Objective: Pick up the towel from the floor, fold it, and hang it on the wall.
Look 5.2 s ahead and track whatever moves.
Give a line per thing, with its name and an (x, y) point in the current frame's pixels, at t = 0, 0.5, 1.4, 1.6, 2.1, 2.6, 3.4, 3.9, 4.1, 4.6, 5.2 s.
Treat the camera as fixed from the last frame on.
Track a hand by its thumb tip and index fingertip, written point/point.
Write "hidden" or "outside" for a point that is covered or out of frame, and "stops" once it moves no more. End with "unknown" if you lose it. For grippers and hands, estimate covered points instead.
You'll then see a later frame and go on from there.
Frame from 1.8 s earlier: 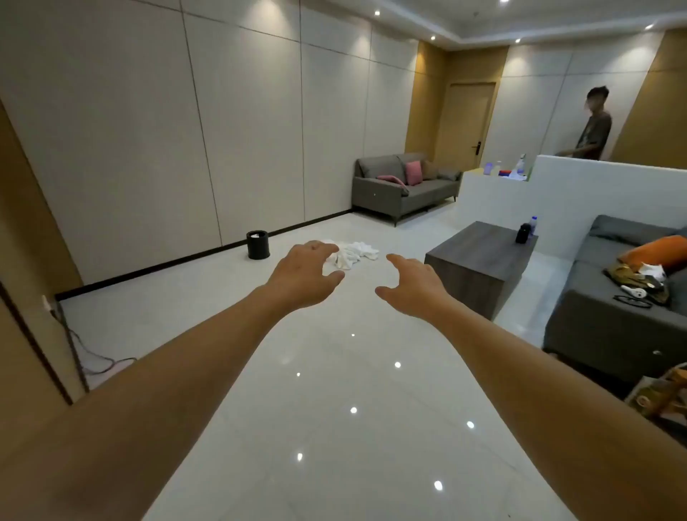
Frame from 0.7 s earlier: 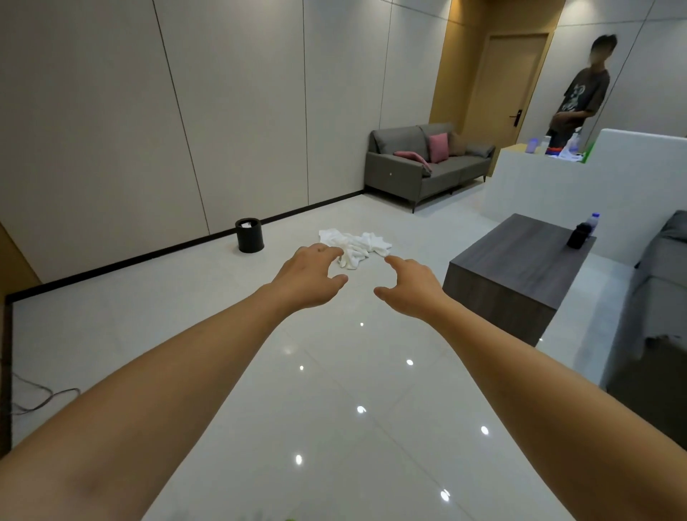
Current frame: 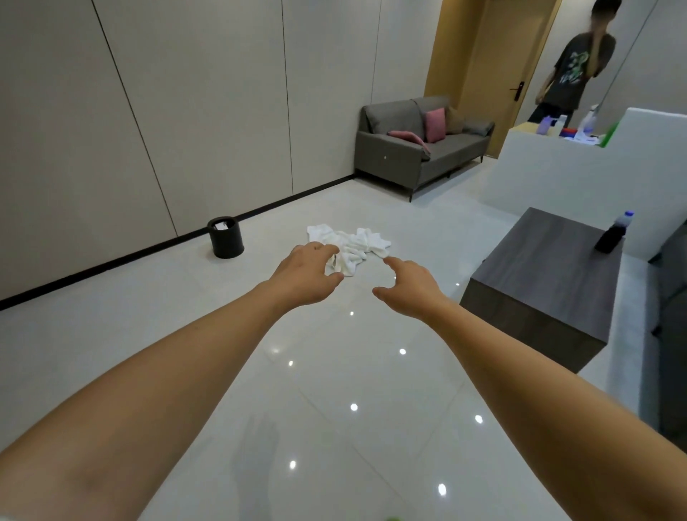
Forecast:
white towel: hidden hidden hidden hidden hidden (332, 180) (332, 237) (334, 223) (336, 200) (354, 142) (370, 129)
left hand: (340, 271)/(335, 248) (357, 204)/(352, 191) (341, 170)/(338, 165) (334, 169)/(331, 164) (328, 173)/(325, 171) (323, 182)/(320, 182) (325, 244)/(325, 245) (327, 227)/(326, 229) (332, 200)/(331, 202) (349, 139)/(353, 137) (379, 121)/(380, 122)
right hand: (374, 288)/(386, 257) (384, 212)/(388, 199) (359, 178)/(363, 172) (353, 177)/(355, 174) (345, 178)/(348, 178) (340, 188)/(344, 190) (330, 250)/(334, 254) (340, 230)/(339, 232) (344, 202)/(342, 204) (360, 133)/(359, 137) (386, 130)/(385, 130)

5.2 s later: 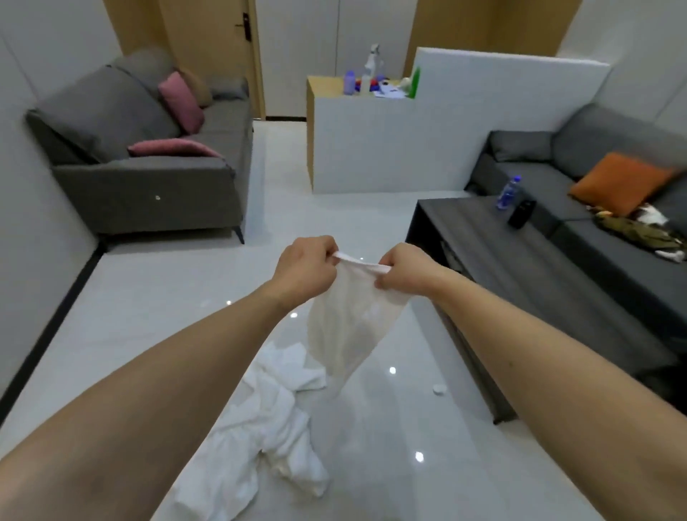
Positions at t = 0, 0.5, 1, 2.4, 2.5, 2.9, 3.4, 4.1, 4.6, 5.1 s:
white towel: (352, 317) (595, 327) outside outside outside outside (650, 183) (679, 156) outside outside
left hand: (327, 255)/(336, 259) (592, 278)/(591, 277) outside outside outside outside (606, 119)/(606, 124) (627, 138)/(627, 142) (653, 214)/(653, 217) (629, 195)/(632, 199)
right hand: (380, 282)/(381, 283) (591, 268)/(600, 269) outside outside outside outside (678, 128)/(674, 137) outside outside outside

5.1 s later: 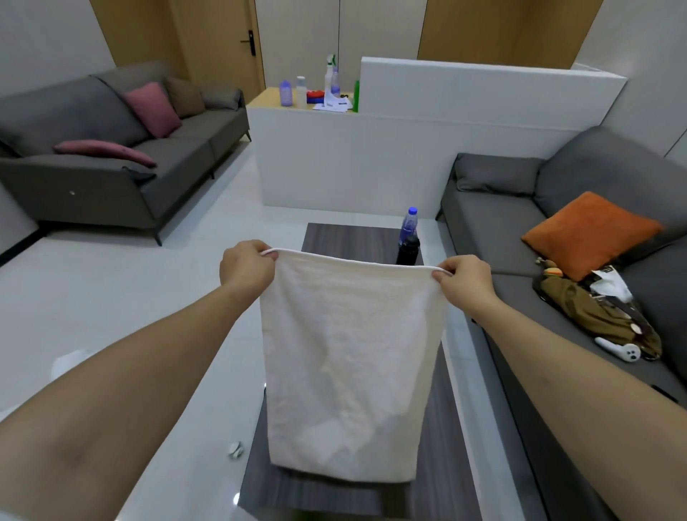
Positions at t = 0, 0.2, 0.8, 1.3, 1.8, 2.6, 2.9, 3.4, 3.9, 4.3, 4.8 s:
white towel: (350, 365) (346, 321) (349, 170) (359, 289) (354, 414) (346, 375) (348, 392) (353, 426) (355, 447) (355, 455) outside
left hand: (267, 251)/(274, 258) (273, 213)/(280, 218) (277, 89)/(280, 94) (273, 288)/(279, 291) (274, 445)/(277, 458) (300, 348)/(297, 348) (301, 423)/(289, 427) outside/(286, 503) outside/(342, 494) outside (206, 506)/(220, 503)
right hand: (438, 269)/(435, 273) (425, 228)/(422, 233) (441, 122)/(440, 126) (434, 304)/(428, 307) (432, 456)/(431, 463) (392, 350)/(397, 349) (400, 431)/(411, 434) (420, 501)/(430, 476) (377, 515)/(366, 490) outside/(373, 519) (241, 503)/(276, 504)

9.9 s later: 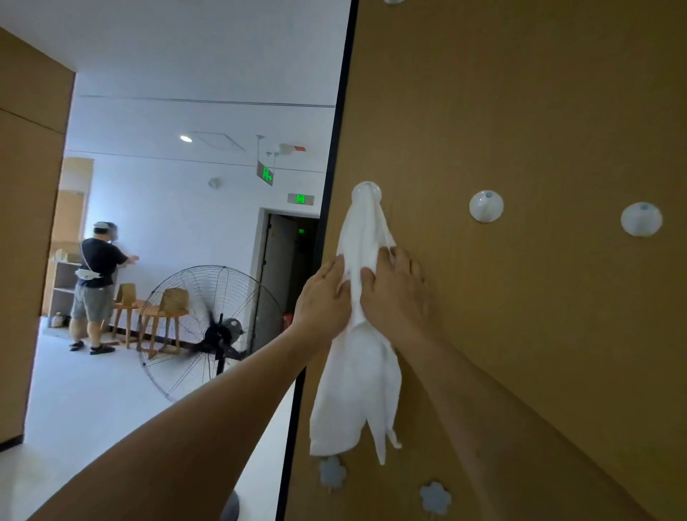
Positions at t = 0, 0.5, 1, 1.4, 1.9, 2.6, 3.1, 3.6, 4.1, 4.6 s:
white towel: (359, 333) (352, 314) (322, 282) (322, 282) hidden hidden hidden hidden hidden hidden
left hand: (349, 275)/(342, 253) (344, 304)/(333, 275) (337, 371)/(353, 348) unknown
right hand: (366, 264)/(383, 247) (358, 300)/(378, 282) (385, 403)/(419, 373) unknown

